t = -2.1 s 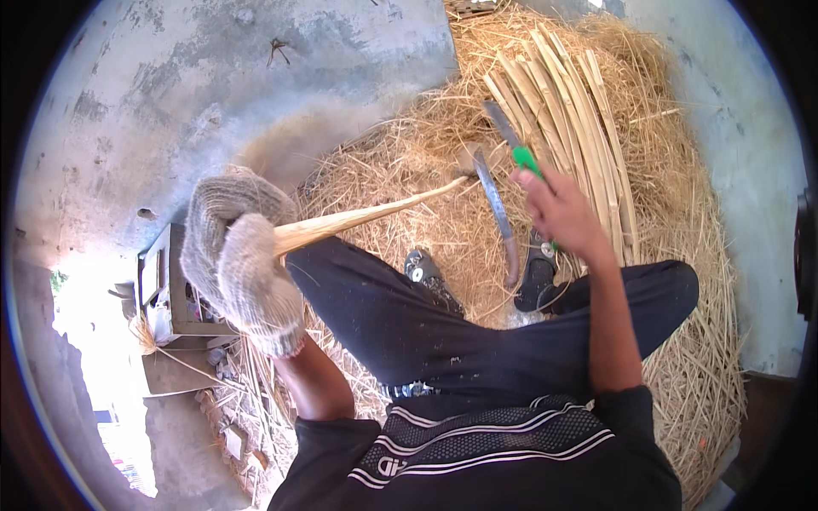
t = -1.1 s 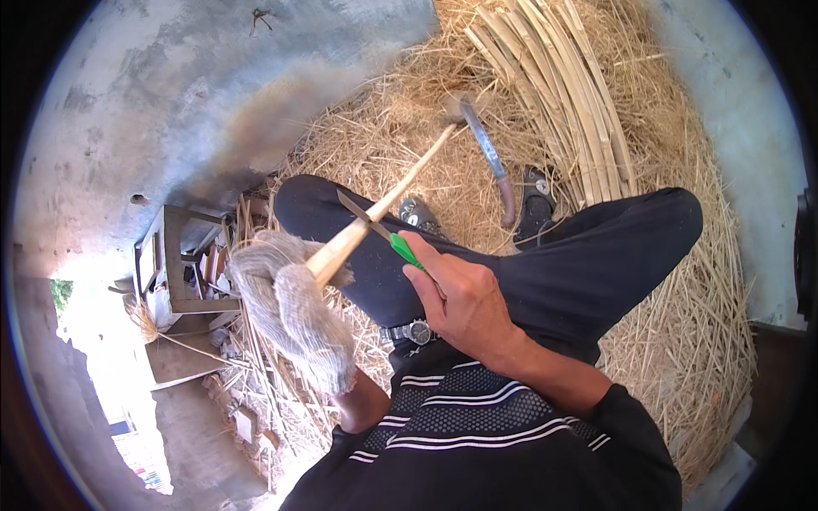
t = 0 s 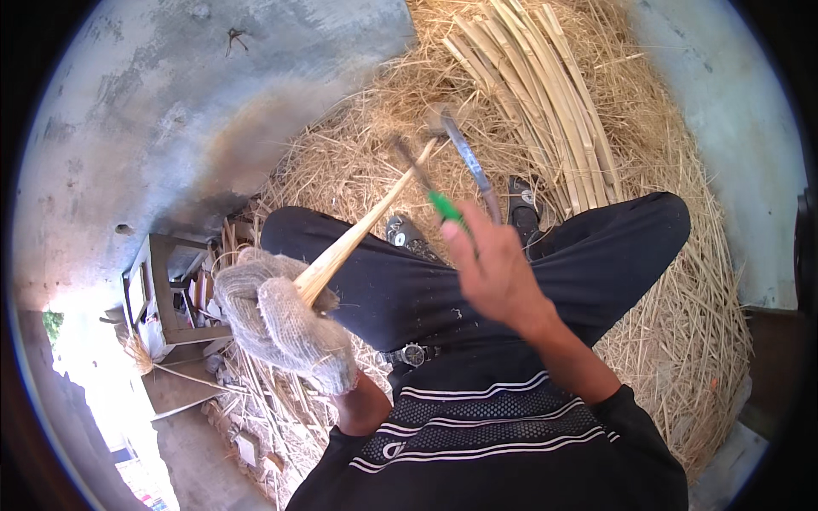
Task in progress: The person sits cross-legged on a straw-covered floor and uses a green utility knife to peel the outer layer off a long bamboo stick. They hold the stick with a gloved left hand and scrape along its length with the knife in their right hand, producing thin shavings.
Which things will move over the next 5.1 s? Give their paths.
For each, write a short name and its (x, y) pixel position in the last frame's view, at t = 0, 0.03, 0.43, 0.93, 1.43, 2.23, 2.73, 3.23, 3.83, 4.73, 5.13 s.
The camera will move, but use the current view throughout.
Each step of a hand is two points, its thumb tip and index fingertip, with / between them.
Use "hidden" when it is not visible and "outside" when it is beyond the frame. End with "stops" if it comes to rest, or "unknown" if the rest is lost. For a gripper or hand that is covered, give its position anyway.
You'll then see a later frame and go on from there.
long bamboo stick: (371, 220) (372, 218) (365, 220) (392, 210) (380, 215) (377, 209) (371, 218) (379, 207) (396, 210) (357, 222) (347, 203)
green utility knife: (441, 203) (428, 224) (380, 252) (465, 184) (405, 234) (498, 195) (405, 223) (436, 176) (468, 192) (390, 201) (397, 210)
left hand: (257, 274)/(288, 279) (264, 273)/(287, 275) (269, 271)/(277, 262) (289, 237)/(291, 239) (292, 259)/(277, 252) (269, 238)/(260, 250) (280, 256)/(273, 261) (293, 244)/(291, 250) (285, 286)/(281, 283) (270, 237)/(262, 255) (236, 215)/(256, 218)
right hand: (445, 230)/(448, 225) (433, 245)/(437, 236) (391, 262)/(407, 255) (457, 205)/(470, 207) (400, 253)/(416, 248) (488, 209)/(495, 208) (408, 233)/(422, 234) (447, 202)/(456, 203) (463, 198)/(474, 197) (401, 207)/(412, 200) (399, 214)/(411, 206)

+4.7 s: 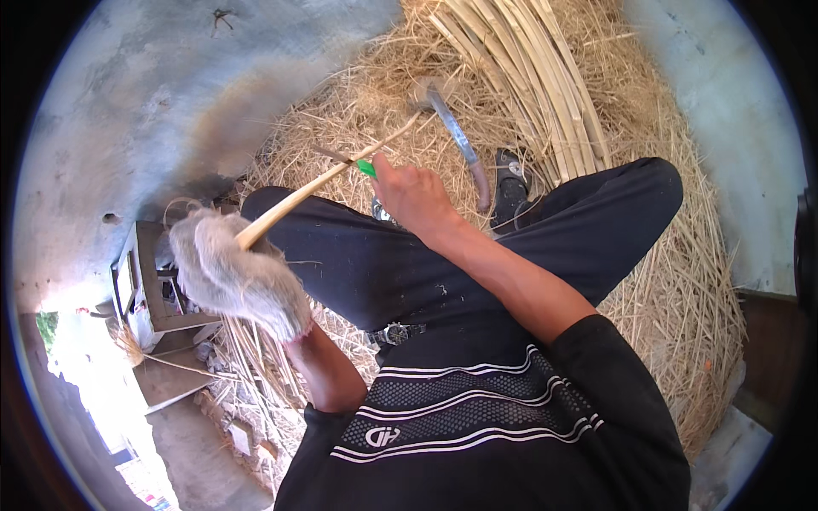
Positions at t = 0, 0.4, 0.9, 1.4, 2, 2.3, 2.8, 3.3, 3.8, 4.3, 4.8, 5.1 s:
long bamboo stick: (326, 176) (316, 157) (316, 105) (297, 36) (329, 23) (313, 28) (318, 40) (327, 42) (350, 46) (354, 39) (329, 33) (324, 40)
green utility knife: (366, 167) (370, 173) (382, 126) (463, 195) stops
machete with wooden handle: (463, 143) (463, 143) (463, 143) (462, 145) (450, 65) (380, 83) (386, 90) (375, 87) (406, 96) (412, 97) (407, 101) (391, 100)
left hand: (237, 194)/(229, 214) (204, 174)/(225, 180) (192, 81)/(211, 100) (197, 14)/(203, 5) outside outside outside outside outside outside outside outside
right hand: (378, 176)/(390, 169) (374, 179)/(387, 172) (384, 136)/(392, 148) (474, 179)/(479, 180) (472, 119)/(485, 129) (411, 179)/(431, 167) (417, 168)/(444, 160) (409, 172)/(432, 156) (425, 164)/(445, 155) (429, 156)/(446, 156) (419, 160)/(432, 155) (397, 157)/(414, 156)

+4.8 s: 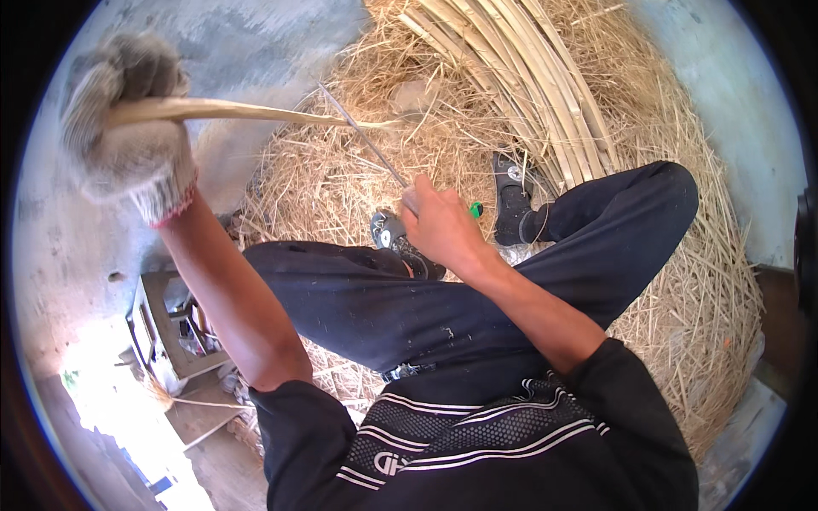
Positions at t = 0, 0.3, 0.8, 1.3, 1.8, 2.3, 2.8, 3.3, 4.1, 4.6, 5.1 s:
long bamboo stick: (256, 112) (257, 115) (249, 136) (244, 145) (249, 159) (246, 166) (243, 183) (248, 164) (242, 172) (250, 152) (252, 147)
machete with wooden handle: (376, 149) (355, 158) (327, 143) (312, 157) (302, 153) (259, 164) (265, 195) (314, 164) (299, 170) (311, 150) (292, 149)
left hand: (94, 97)/(109, 96) (89, 115)/(103, 107) (69, 168)/(92, 195) (72, 202)/(93, 210) (79, 217)/(103, 217) (87, 200)/(103, 217) (94, 211)/(111, 238) (83, 188)/(103, 211) (83, 201)/(101, 222) (81, 177)/(99, 201) (81, 156)/(97, 184)
right hand: (404, 207)/(417, 198) (378, 213)/(397, 206) (359, 220)/(379, 216) (367, 210)/(374, 204) (350, 213)/(355, 209) (326, 220)/(328, 208) (335, 232)/(333, 220) (353, 210)/(353, 201) (357, 212)/(352, 205) (357, 212)/(353, 203) (362, 203)/(356, 195)

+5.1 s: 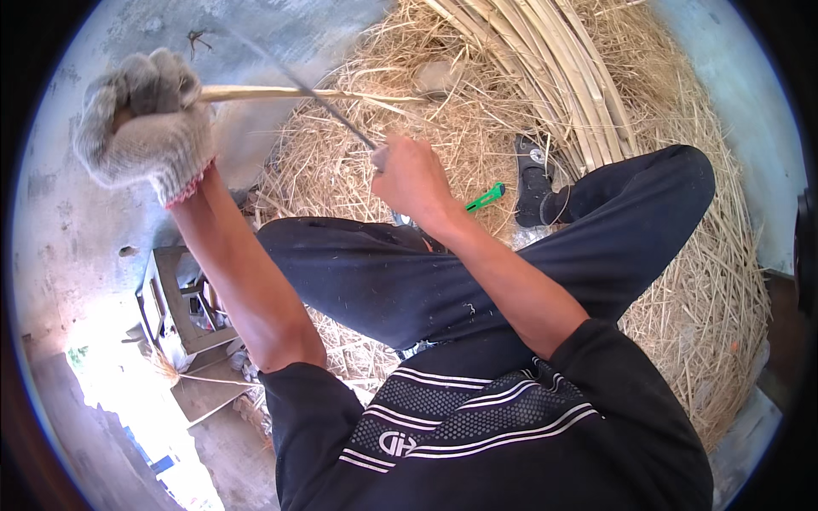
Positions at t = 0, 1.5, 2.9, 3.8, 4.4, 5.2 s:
long bamboo stick: (294, 92) (311, 13) (330, 5) outside (303, 15) (307, 29)
machete with wooden handle: (327, 107) (424, 58) (430, 45) (464, 97) (477, 96) (492, 86)
right hand: (393, 168)/(388, 160) (433, 136)/(433, 127) (432, 119)/(430, 116) (456, 139)/(461, 139) (478, 140)/(487, 142) (495, 142)/(498, 146)

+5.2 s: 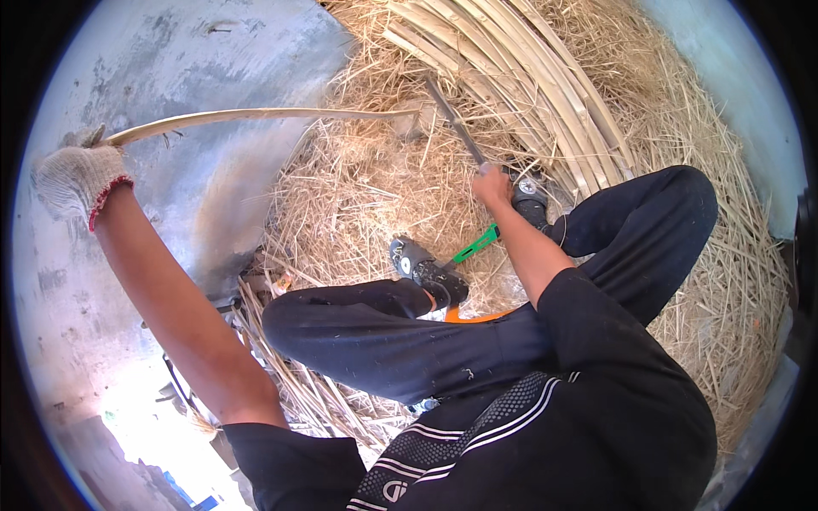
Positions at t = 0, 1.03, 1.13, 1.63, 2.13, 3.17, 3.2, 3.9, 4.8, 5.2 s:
long bamboo stick: (262, 112) (203, 204) (203, 218) (178, 240) (187, 270) (227, 345) (227, 339) (302, 293) (312, 253) (323, 240)
green utility knife: (473, 248) (488, 271) (479, 278) (485, 276) (512, 205) (371, 380) (379, 378) (402, 421) (343, 405) (356, 294)
machete with wooden handle: (460, 129) (458, 182) stops
left hand: (81, 140)/(73, 147) (75, 255)/(90, 245) (80, 262)/(97, 256) (83, 262)/(103, 254) (113, 289)/(129, 286) (167, 408)/(168, 406) (169, 402)/(171, 400) (310, 364)/(279, 328) (292, 326)/(263, 306) (308, 318)/(275, 299)
right hand: (480, 176)/(485, 178) (488, 256)/(488, 246) (484, 271)/(486, 258) (480, 274)/(487, 265) (523, 204)/(527, 192) (425, 314)/(412, 291) (429, 312)/(416, 290) (448, 331)/(442, 352) (389, 344)/(380, 326) (386, 272)/(398, 257)

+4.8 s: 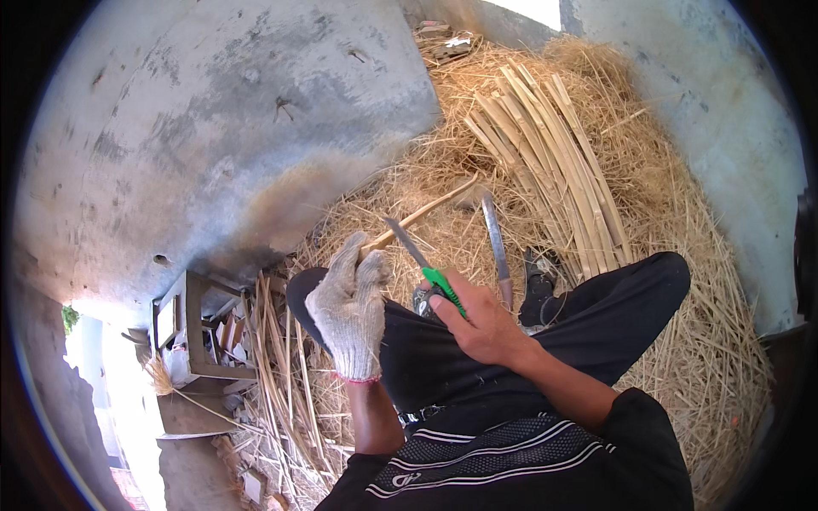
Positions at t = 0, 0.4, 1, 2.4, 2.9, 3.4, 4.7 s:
long bamboo stick: (415, 216) (426, 211) (421, 200) (417, 198) (414, 197) (408, 194) (413, 186)
green utility knife: (433, 276) (450, 241) (426, 250) (439, 211) (425, 217) (423, 222) (441, 200)
left hand: (375, 260)/(358, 240) (390, 258)/(372, 238) (383, 245)/(366, 235) (383, 233)/(359, 224) (372, 234)/(353, 223) (366, 223)/(349, 218) (346, 220)/(337, 221)
right hand: (439, 297)/(435, 287) (443, 262)/(454, 256) (425, 265)/(432, 256) (434, 227)/(446, 228) (423, 235)/(433, 234) (429, 236)/(436, 236) (441, 219)/(445, 218)

